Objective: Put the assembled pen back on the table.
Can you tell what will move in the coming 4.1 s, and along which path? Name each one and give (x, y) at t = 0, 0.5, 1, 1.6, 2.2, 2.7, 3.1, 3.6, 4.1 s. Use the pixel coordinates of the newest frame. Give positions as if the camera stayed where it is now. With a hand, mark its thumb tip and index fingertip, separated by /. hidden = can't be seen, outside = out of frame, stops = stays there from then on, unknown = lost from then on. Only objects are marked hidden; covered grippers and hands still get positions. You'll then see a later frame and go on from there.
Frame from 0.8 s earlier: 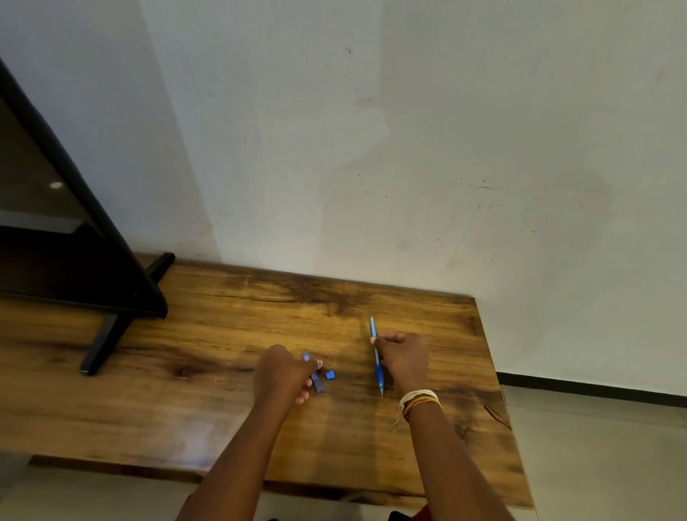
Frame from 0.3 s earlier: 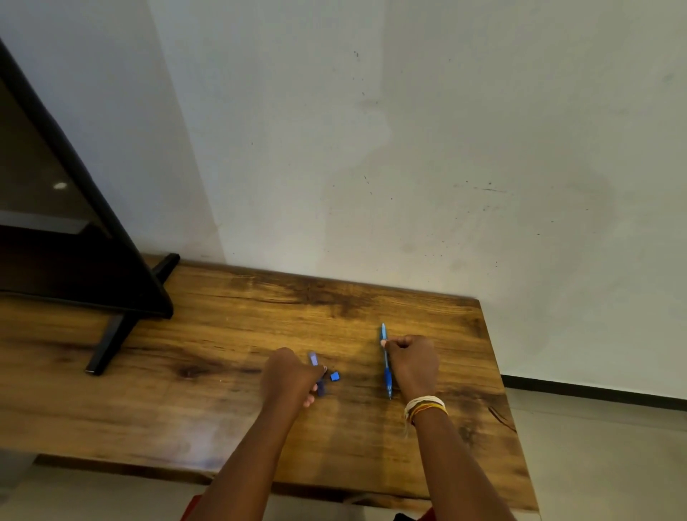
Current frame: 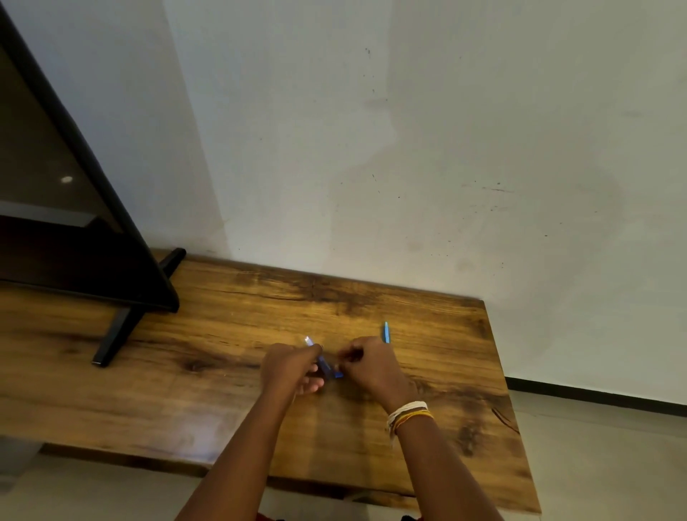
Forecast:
translucent purple-blue tube: (321, 360) (318, 351) (328, 337) (333, 332) (341, 326) (345, 323) (344, 321) (362, 339) (364, 352)
small blue cap: (339, 375) (338, 368) (347, 334) (346, 323) (355, 317) (358, 312) (355, 310) (367, 315) (364, 330)
left hand: (320, 347)/(316, 364) (320, 340)/(319, 351) (326, 330)/(328, 335) (332, 329)/(340, 334) (337, 328)/(346, 330) (340, 328)/(348, 325) (340, 328)/(348, 327) (360, 342)/(361, 343) (363, 352)/(361, 354)
right hand: (342, 365)/(337, 358) (332, 372)/(335, 367) (346, 341)/(345, 332) (348, 327)/(346, 316) (357, 321)/(354, 308) (362, 315)/(356, 303) (368, 322)/(355, 300) (375, 322)/(368, 307) (391, 351)/(401, 352)

